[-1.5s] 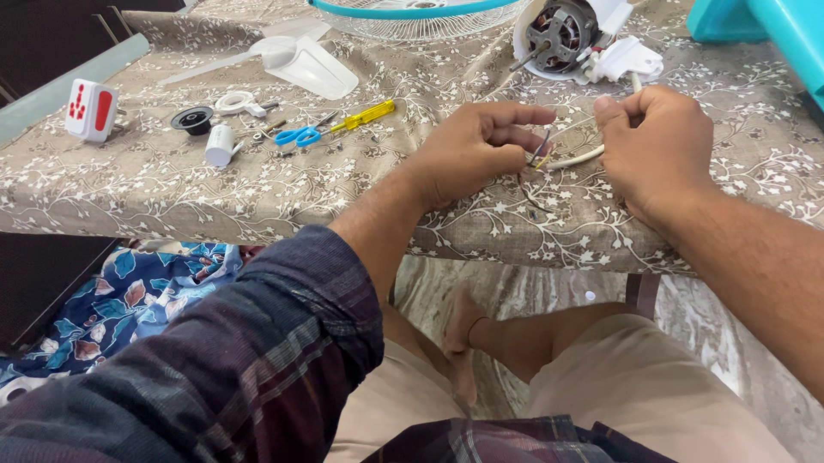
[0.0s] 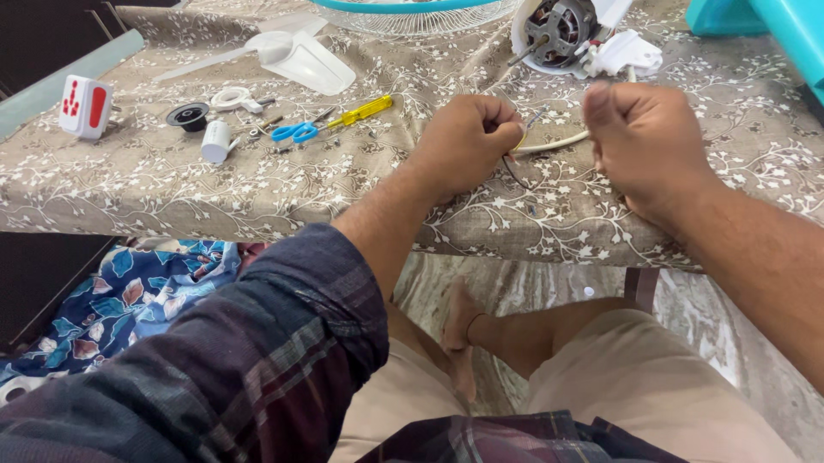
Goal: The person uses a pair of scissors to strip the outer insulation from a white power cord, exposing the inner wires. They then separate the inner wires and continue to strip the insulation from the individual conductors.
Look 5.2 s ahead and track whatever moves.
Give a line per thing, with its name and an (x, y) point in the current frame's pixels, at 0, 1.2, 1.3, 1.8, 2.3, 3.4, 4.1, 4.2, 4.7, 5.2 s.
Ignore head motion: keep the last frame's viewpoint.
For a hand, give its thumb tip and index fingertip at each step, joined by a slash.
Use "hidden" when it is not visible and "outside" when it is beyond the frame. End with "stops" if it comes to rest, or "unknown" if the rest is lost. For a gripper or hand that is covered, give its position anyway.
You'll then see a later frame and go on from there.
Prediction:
white power cord: (564, 141) (548, 146) (548, 147) (528, 151) (523, 151) (528, 151) (517, 150) (518, 150) (530, 150) (558, 142)
left hand: (520, 130)/(514, 141) (540, 142)/(532, 146) (540, 140)/(531, 143) (520, 129)/(512, 137) (512, 126)/(504, 136) (523, 121)/(506, 140) (514, 115)/(505, 128) (514, 113)/(503, 123) (518, 121)/(502, 136) (516, 116)/(503, 134)
right hand: (591, 88)/(605, 150) (564, 123)/(556, 129) (569, 114)/(560, 129) (546, 145)/(554, 162) (534, 154)/(541, 162) (542, 141)/(547, 161) (532, 185)/(535, 164) (530, 179)/(530, 162) (546, 133)/(554, 167) (597, 84)/(596, 131)

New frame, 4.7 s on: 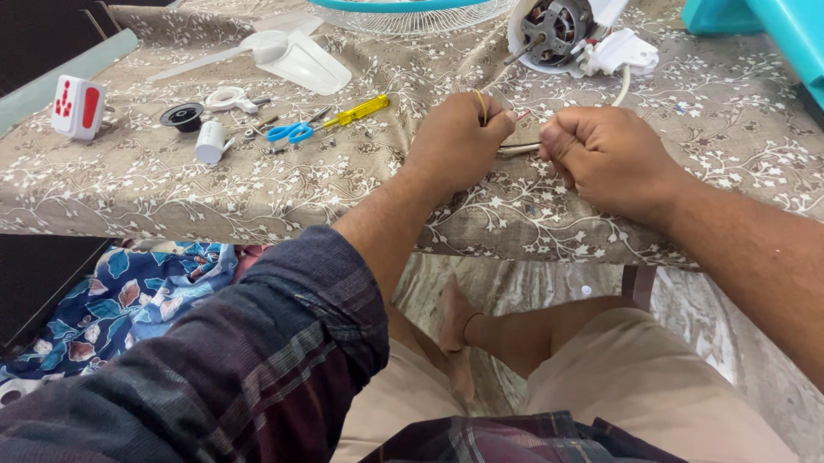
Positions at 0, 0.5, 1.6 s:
white power cord: (525, 148) (554, 140) (545, 138)
left hand: (513, 119)/(497, 134) (511, 114)/(499, 132) (447, 87)/(463, 70)
right hand: (541, 131)/(550, 165) (592, 82)/(591, 129) (539, 143)/(542, 133)

